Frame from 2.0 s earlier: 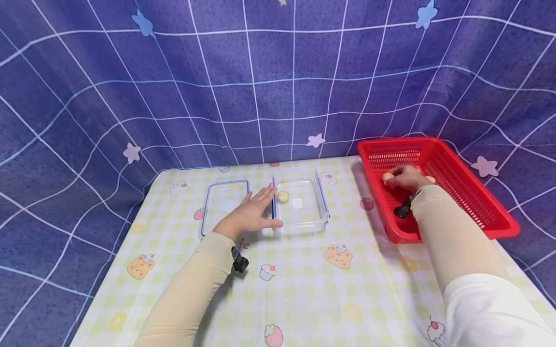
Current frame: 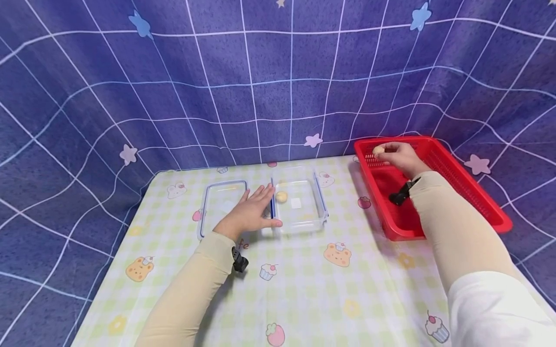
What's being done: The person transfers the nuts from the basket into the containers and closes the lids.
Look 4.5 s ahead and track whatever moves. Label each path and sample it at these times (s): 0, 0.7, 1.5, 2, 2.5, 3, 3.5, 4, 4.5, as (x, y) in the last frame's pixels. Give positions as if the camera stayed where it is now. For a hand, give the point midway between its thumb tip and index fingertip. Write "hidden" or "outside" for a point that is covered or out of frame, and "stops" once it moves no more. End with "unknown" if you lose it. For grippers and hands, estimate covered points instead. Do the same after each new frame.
pale round walnut: (379, 151) (371, 146) (353, 148) (342, 149) (331, 152) (323, 156) (314, 160) (305, 165) (299, 169)
right hand: (371, 152) (364, 147) (347, 149) (334, 152) (324, 154) (317, 158) (307, 161) (298, 166) (293, 171)

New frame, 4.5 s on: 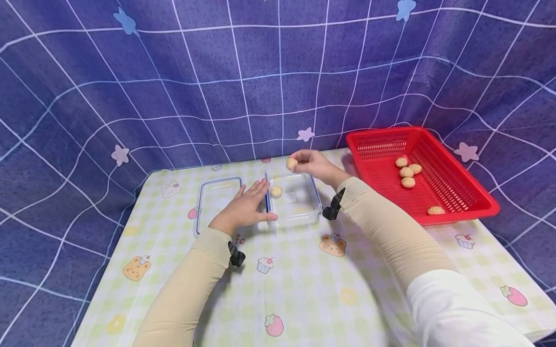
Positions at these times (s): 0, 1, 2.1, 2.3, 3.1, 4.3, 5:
pale round walnut: (292, 164) (281, 168) (275, 174) (275, 175) (276, 178) stops
right hand: (285, 165) (273, 169) (268, 175) (268, 177) (268, 178) (269, 172) (285, 144)

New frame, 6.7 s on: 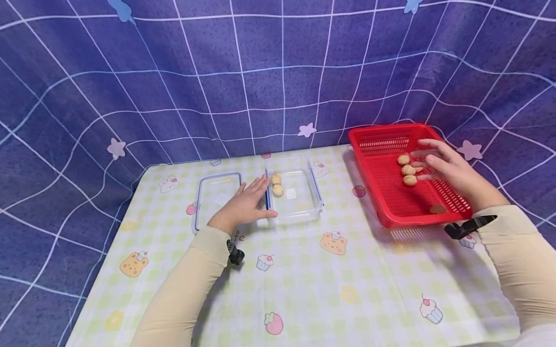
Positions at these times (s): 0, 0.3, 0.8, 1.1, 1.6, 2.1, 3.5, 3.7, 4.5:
pale round walnut: (437, 209) (437, 209) (437, 209) (437, 209) (437, 209) (433, 209) (421, 202) (421, 198) (418, 185)
right hand: (416, 151) (425, 157) (423, 175) (420, 181) (420, 190) (419, 201) (414, 204) (413, 200) (413, 185)

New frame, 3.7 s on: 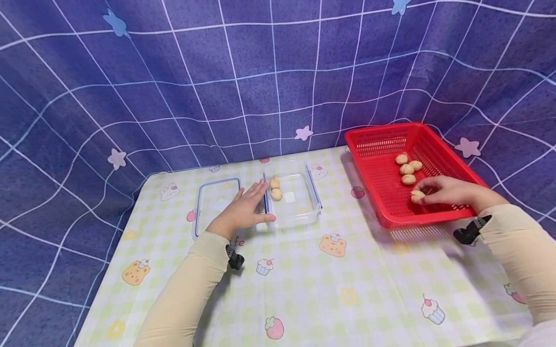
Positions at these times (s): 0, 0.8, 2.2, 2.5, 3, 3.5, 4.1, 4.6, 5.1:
pale round walnut: (418, 197) (414, 183) (396, 170) (388, 167) (377, 163) (367, 160) (359, 156) (346, 155) (334, 156)
right hand: (411, 199) (410, 184) (390, 173) (384, 171) (371, 166) (362, 162) (353, 158) (341, 158) (328, 159)

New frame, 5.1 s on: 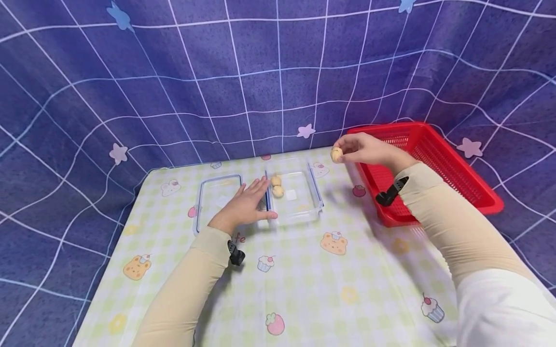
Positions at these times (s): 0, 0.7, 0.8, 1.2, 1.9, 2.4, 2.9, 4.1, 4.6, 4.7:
pale round walnut: (337, 154) (326, 154) (324, 154) (318, 156) (307, 158) (302, 160) (296, 164) (284, 172) stops
right hand: (331, 158) (319, 157) (318, 157) (312, 158) (302, 161) (296, 162) (291, 165) (279, 174) stops

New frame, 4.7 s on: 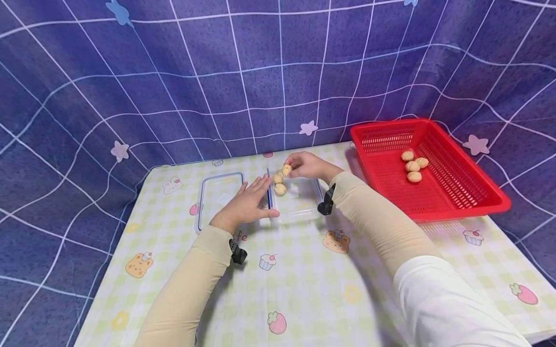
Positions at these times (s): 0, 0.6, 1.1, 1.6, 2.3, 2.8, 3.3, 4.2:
pale round walnut: (287, 170) (286, 168) (286, 168) (286, 179) (301, 177) stops
right hand: (281, 172) (280, 171) (280, 170) (280, 168) (285, 154) (317, 130) (354, 120) (390, 116)

